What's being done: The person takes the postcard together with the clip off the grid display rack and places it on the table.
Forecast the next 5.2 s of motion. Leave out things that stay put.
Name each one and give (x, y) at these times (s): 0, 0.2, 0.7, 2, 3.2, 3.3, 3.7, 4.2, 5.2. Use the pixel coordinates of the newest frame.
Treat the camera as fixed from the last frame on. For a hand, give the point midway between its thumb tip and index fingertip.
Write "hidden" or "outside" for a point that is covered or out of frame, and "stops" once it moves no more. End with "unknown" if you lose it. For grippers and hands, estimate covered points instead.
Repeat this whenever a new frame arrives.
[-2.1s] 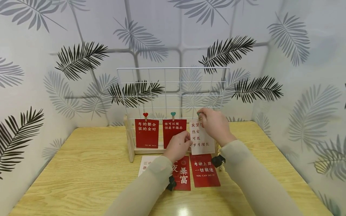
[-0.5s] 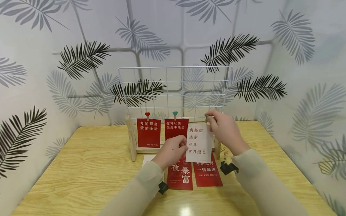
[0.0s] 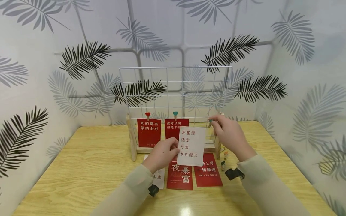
white postcard with red writing: (191, 146) (188, 147) (180, 149) (146, 154) (129, 154) (127, 155) (121, 159) (118, 161) (119, 165)
teal heart clip: (210, 122) (212, 124) (218, 128) (230, 144) (233, 154) (232, 155) (231, 158) (230, 160) (229, 162)
left hand: (181, 146) (178, 147) (170, 150) (140, 155) (119, 159) (118, 160) (113, 163) (112, 167) (114, 166)
right hand: (208, 120) (209, 122) (215, 126) (225, 138) (228, 149) (227, 150) (227, 152) stops

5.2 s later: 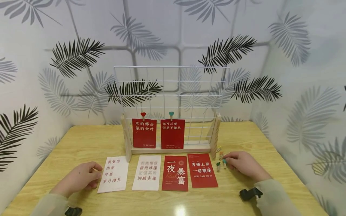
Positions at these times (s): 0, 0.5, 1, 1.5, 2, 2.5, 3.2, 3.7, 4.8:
white postcard with red writing: (114, 174) (107, 178) stops
left hand: (109, 167) (116, 160) (133, 151) (145, 146) (152, 142) (156, 140) (161, 137) (162, 136) (166, 135)
right hand: (221, 154) (221, 152) (216, 146) (208, 143) (199, 138) (196, 135) (189, 131) (182, 127) (173, 115)

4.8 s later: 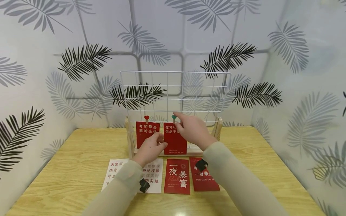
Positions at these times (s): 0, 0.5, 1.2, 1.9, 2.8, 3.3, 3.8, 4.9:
red postcard reading 你可以哭 但是不能怂: (175, 139) (175, 140) (174, 140) (173, 141) (170, 141) (169, 141) stops
teal heart clip: (174, 119) (174, 118) (173, 119) (174, 121) (177, 121) (176, 119) (178, 119) (188, 118)
left hand: (168, 138) (167, 138) (166, 139) (166, 139) (163, 140) (161, 139) (160, 138) (158, 141)
right hand: (175, 117) (174, 117) (174, 117) (175, 119) (177, 119) (176, 118) (179, 117) (188, 116)

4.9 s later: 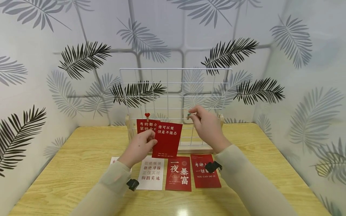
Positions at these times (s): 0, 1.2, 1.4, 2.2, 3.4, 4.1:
red postcard reading 你可以哭 但是不能怂: (167, 140) (156, 142) (155, 143) (146, 146) (127, 147) (117, 150)
teal heart clip: (189, 116) (202, 121) (204, 122) (214, 127) (228, 133) (231, 138)
left hand: (159, 139) (149, 142) (148, 143) (140, 144) (123, 145) (113, 148)
right hand: (189, 114) (201, 118) (204, 119) (213, 124) (225, 129) (228, 134)

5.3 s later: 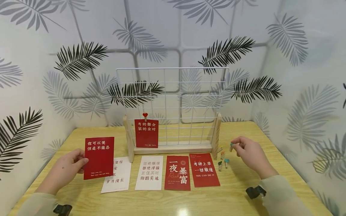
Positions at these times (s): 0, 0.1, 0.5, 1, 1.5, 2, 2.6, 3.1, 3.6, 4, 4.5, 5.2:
red postcard reading 你可以哭 但是不能怂: (99, 158) (97, 158) (93, 158) (91, 162) (89, 164) (90, 166) (89, 170) (88, 173) (88, 174) stops
teal heart clip: (231, 147) (231, 147) (231, 150) (231, 153) (231, 155) (232, 159) (231, 161) stops
left hand: (96, 156) (95, 157) (91, 157) (89, 159) (88, 161) (89, 164) (89, 167) (89, 168) (88, 169) (87, 165) (88, 158) (97, 149)
right hand: (228, 142) (228, 142) (227, 144) (227, 147) (227, 149) (228, 153) (227, 155) (227, 157) (227, 156) (227, 155) (226, 150) (220, 146)

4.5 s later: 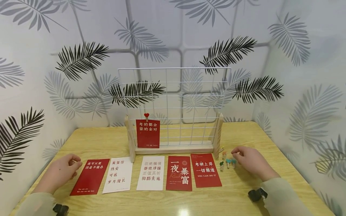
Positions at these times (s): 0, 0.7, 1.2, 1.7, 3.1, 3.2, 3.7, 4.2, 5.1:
left hand: (90, 158) (98, 149) (110, 145) (126, 140) (142, 133) (142, 133) (144, 133) (145, 137) (142, 138)
right hand: (228, 150) (221, 147) (211, 144) (193, 139) (151, 117) (151, 117) (149, 116) stops

